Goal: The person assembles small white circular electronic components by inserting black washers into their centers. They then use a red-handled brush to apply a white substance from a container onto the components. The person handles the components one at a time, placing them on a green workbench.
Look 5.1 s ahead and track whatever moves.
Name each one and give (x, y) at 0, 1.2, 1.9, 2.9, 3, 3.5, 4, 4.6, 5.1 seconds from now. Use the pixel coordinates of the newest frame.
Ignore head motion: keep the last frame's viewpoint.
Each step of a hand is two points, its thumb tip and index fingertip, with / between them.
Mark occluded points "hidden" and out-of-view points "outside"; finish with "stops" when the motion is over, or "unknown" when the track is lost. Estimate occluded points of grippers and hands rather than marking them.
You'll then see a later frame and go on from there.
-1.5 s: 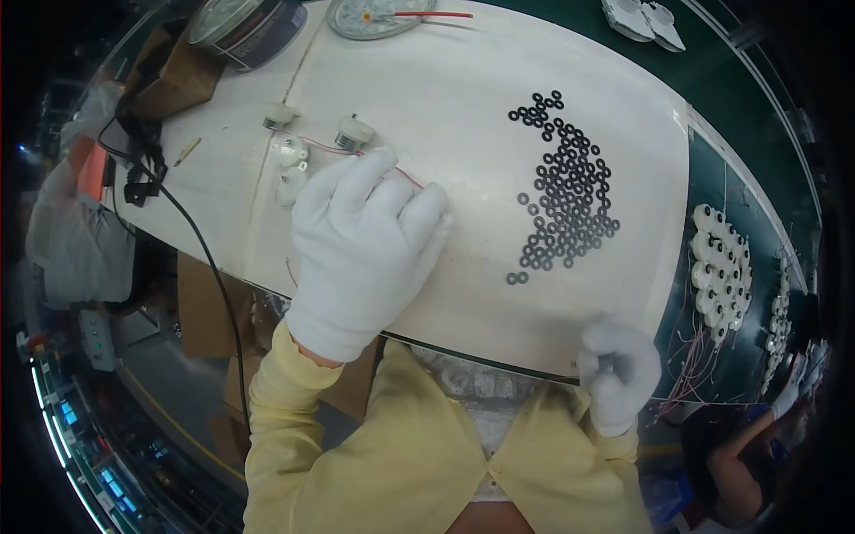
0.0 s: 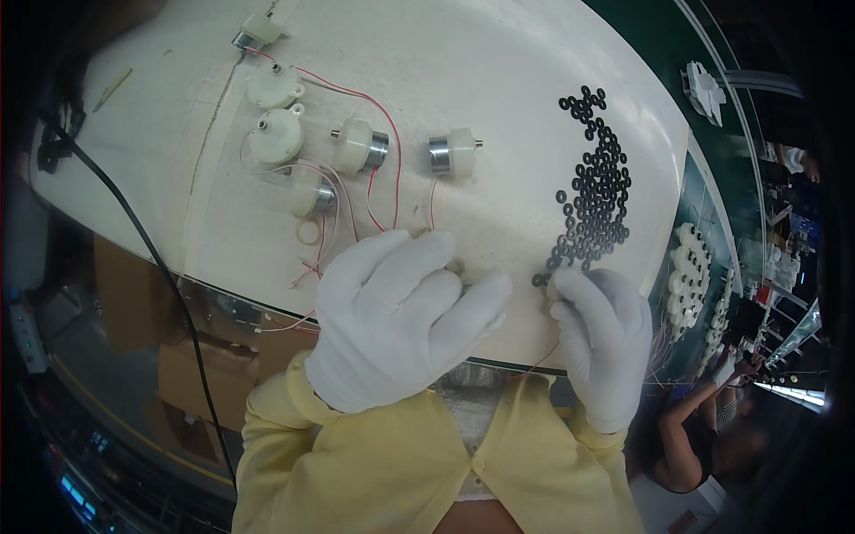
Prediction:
white geared motor with wires: (561, 294) (585, 302) (670, 341) hidden hidden hidden hidden hidden hidden
white geared motor with wires: (454, 271) (470, 286) (445, 280) hidden hidden (574, 380) (609, 344) (602, 315) (585, 314)
white geared motor with wires: (454, 154) (454, 154) (454, 154) (454, 154) (454, 154) (458, 154) (487, 240) (490, 256) (500, 262)
black washer: (548, 279) (583, 291) (674, 341) hidden hidden hidden hidden hidden hidden
left hand: (473, 314)/(500, 282) (455, 299)/(475, 272) (427, 280)/(453, 249) (514, 359)/(530, 340) (564, 387)/(587, 381) (454, 170)/(470, 120) (468, 249)/(505, 205) (469, 270)/(508, 222) (475, 267)/(509, 223)
right hand: (558, 311)/(563, 278) (583, 316)/(618, 278) (679, 346)/(675, 333) (695, 371)/(701, 358) (692, 409)/(703, 364) (625, 359)/(559, 350) (586, 344)/(608, 315) (581, 322)/(610, 286) (583, 325)/(590, 289)

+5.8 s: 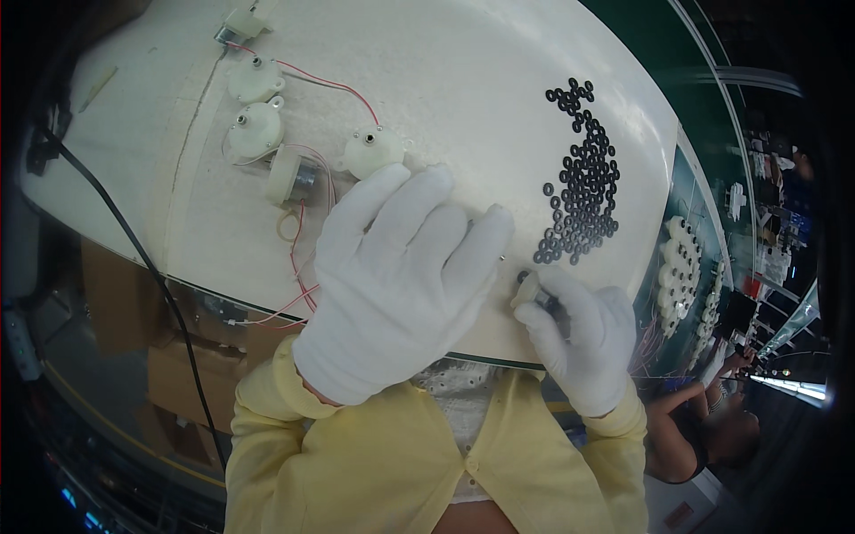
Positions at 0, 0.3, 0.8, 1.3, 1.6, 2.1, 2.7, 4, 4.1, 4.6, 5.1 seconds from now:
white geared motor with wires: (537, 295) (545, 335) (578, 306) (666, 345) (670, 341) (667, 325) (674, 325) hidden hidden hidden hidden
white geared motor with wires: (489, 256) (486, 254) (471, 253) (451, 241) (441, 236) (436, 229) (440, 232) (608, 385) (613, 399) (597, 303) (594, 285)
white geared motor with wires: (373, 152) (373, 152) (373, 152) (373, 152) (373, 152) (373, 152) (373, 152) (373, 152) (385, 164) (439, 219) (452, 244)
black washer: (522, 276) (537, 316) (588, 304) (657, 335) (677, 344) (671, 329) hidden hidden hidden hidden hidden
left hand: (465, 262)/(495, 217) (461, 262)/(496, 218) (445, 262)/(485, 214) (429, 254)/(467, 202) (425, 247)/(453, 196) (426, 236)/(453, 186) (427, 236)/(461, 191) (512, 283)/(530, 241) (415, 166)/(425, 127) (429, 212)/(450, 169) (435, 234)/(460, 190)
right hand: (522, 314)/(545, 275) (535, 344)/(551, 316) (594, 307)/(613, 276) (652, 352)/(672, 324) (661, 346)/(686, 322) (659, 339)/(682, 316) (664, 340)/(673, 327) (625, 411)/(585, 352) (653, 387)/(587, 367) (593, 309)/(600, 277) (603, 287)/(601, 256)

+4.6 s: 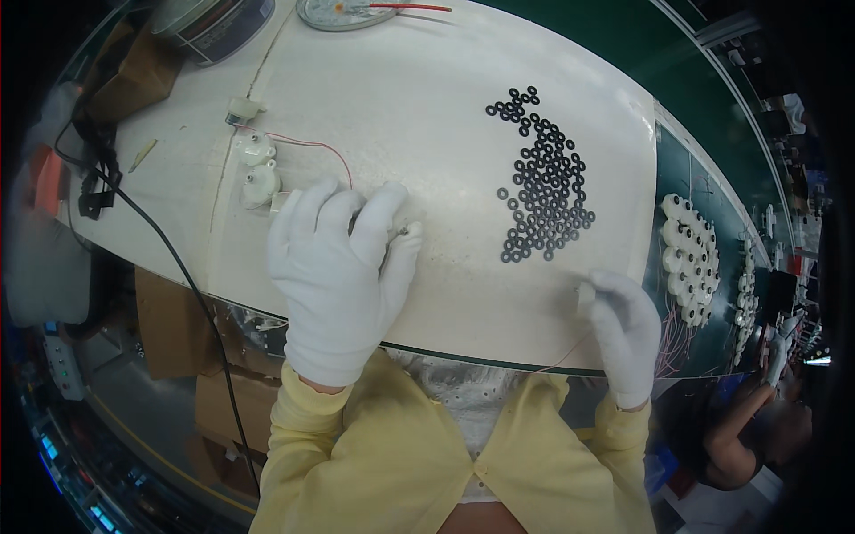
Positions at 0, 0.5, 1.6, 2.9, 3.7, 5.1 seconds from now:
white geared motor with wires: (590, 299) (582, 280) (557, 298) (592, 296) (664, 321) hidden
white geared motor with wires: (405, 235) (422, 256) (419, 256) (415, 256) (396, 255) (594, 349)
black washer: hidden hidden (545, 282) (582, 297) (668, 320) hidden
left hand: (400, 232)/(401, 193) (414, 252)/(416, 209) (417, 254)/(416, 211) (413, 250)/(414, 207) (400, 249)/(402, 209) (273, 218)/(260, 197)
right hand: (587, 305)/(591, 273) (589, 280)/(587, 251) (539, 302)/(562, 282) (610, 271)/(612, 264) (644, 315)/(675, 295) (609, 327)/(579, 329)

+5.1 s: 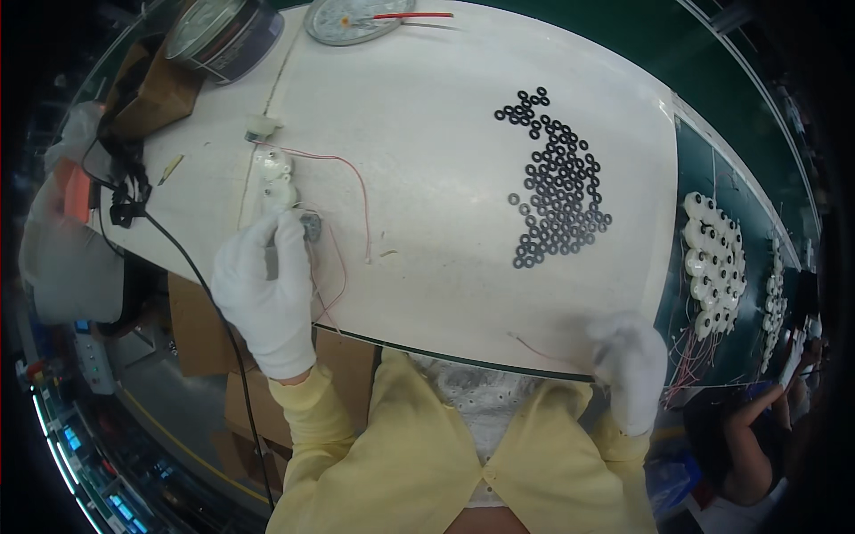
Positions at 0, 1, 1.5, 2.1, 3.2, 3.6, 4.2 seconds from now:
white geared motor with wires: (609, 358) (634, 394) (627, 286) (603, 257) (628, 284) (638, 305) (680, 336)
white geared motor with wires: (305, 227) (372, 265) (366, 271) (367, 270) (348, 267) (337, 265) (332, 263)
black washer: hidden hidden hidden hidden (617, 284) (637, 309) (678, 344)
left hand: (294, 226)/(281, 207) (383, 261)/(371, 223) (384, 263)/(371, 228) (383, 260)/(373, 224) (361, 257)/(357, 224) (352, 253)/(345, 222) (345, 251)/(339, 221)
right hand: (624, 335)/(596, 336) (621, 430)/(614, 379) (621, 292)/(628, 259) (602, 259)/(615, 242) (631, 305)/(648, 269) (641, 305)/(656, 280) (658, 337)/(697, 317)

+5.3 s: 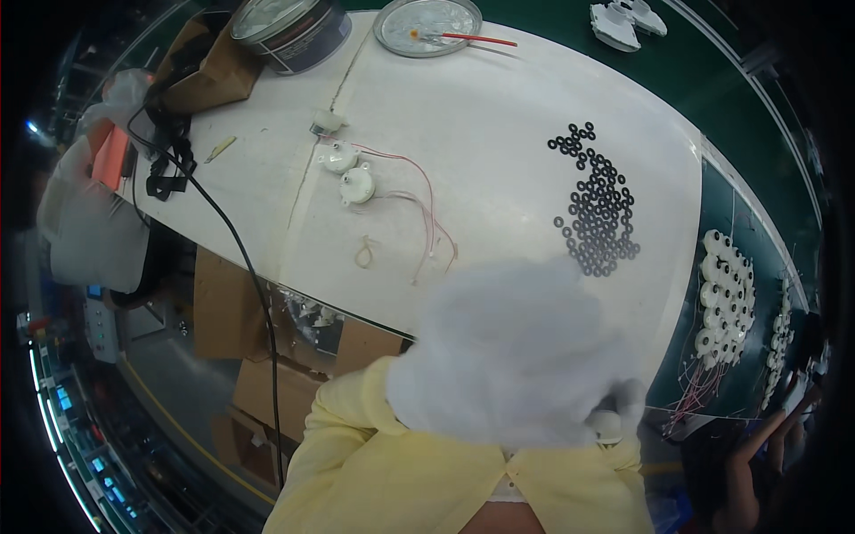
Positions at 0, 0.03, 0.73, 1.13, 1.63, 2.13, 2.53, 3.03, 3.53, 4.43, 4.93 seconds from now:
white geared motor with wires: (608, 421) (606, 419) (649, 330) (646, 295) (640, 279) (632, 290) (636, 317) (659, 355) (687, 337) (700, 322) (700, 322)
white geared motor with wires: (357, 186) (357, 186) (401, 192) (405, 229) (407, 233) (407, 236) (404, 236) (393, 236) (389, 231) (561, 356) (643, 420)
white geared motor with wires: (326, 124) (326, 124) (326, 124) (326, 124) (326, 124) (326, 124) (326, 124) (326, 124) (326, 124) (326, 124) (355, 134)
black washer: hidden hidden hidden hidden hidden hidden hidden (663, 356) (693, 336) hidden hidden
left hand: (600, 368)/(584, 359) (557, 320)/(542, 306) (404, 199)/(397, 172) (404, 234)/(403, 201) (412, 242)/(407, 204) (418, 247)/(412, 205) (416, 247)/(411, 203) (393, 238)/(393, 200) (390, 225)/(394, 190) (588, 381)/(574, 366) (348, 123)/(327, 102)
right hand: (587, 425)/(538, 384) (600, 429)/(545, 396) (639, 338)/(653, 304) (650, 303)/(652, 273) (641, 293)/(645, 254) (639, 308)/(640, 272) (636, 327)/(641, 300) (675, 360)/(685, 337) (663, 339)/(699, 316) (628, 379)/(551, 328) (672, 393)/(618, 428)

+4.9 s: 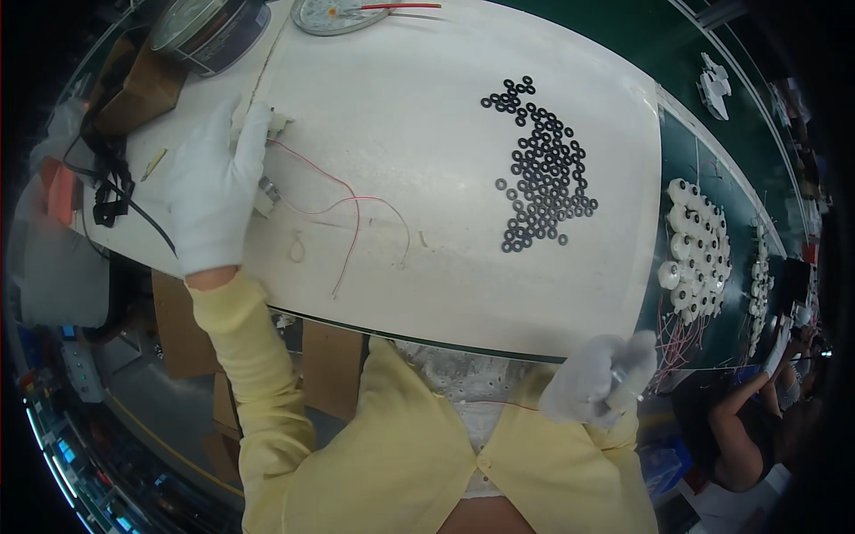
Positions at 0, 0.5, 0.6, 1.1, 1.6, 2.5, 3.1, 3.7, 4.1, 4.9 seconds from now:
white geared motor with wires: (620, 388) (607, 284) (605, 273) (588, 249) (588, 243) (589, 264) (584, 267) (583, 301) (657, 250) (669, 279)
white geared motor with wires: (271, 128) (412, 237) (413, 244) (405, 291) (405, 294) (403, 293) (381, 284) (364, 277) (355, 263) hidden
black washer: (562, 240) (562, 240) (562, 240) (562, 240) (562, 240) (576, 267) (580, 281) (583, 295) hidden hidden
left hand: (261, 118)/(239, 101) (389, 227)/(394, 199) (398, 256)/(402, 225) (405, 292)/(402, 251) (408, 293)/(401, 251) (409, 289)/(401, 251) (399, 275)/(396, 242) (381, 267)/(385, 239) (352, 262)/(360, 234) (566, 372)/(573, 363)
right hand: (649, 354)/(593, 400) (611, 285)/(607, 255) (613, 280)/(607, 248) (598, 267)/(594, 232) (602, 255)/(590, 230) (603, 281)/(589, 254) (601, 282)/(588, 260) (579, 334)/(597, 290) (638, 262)/(658, 242) (558, 258)/(483, 334)

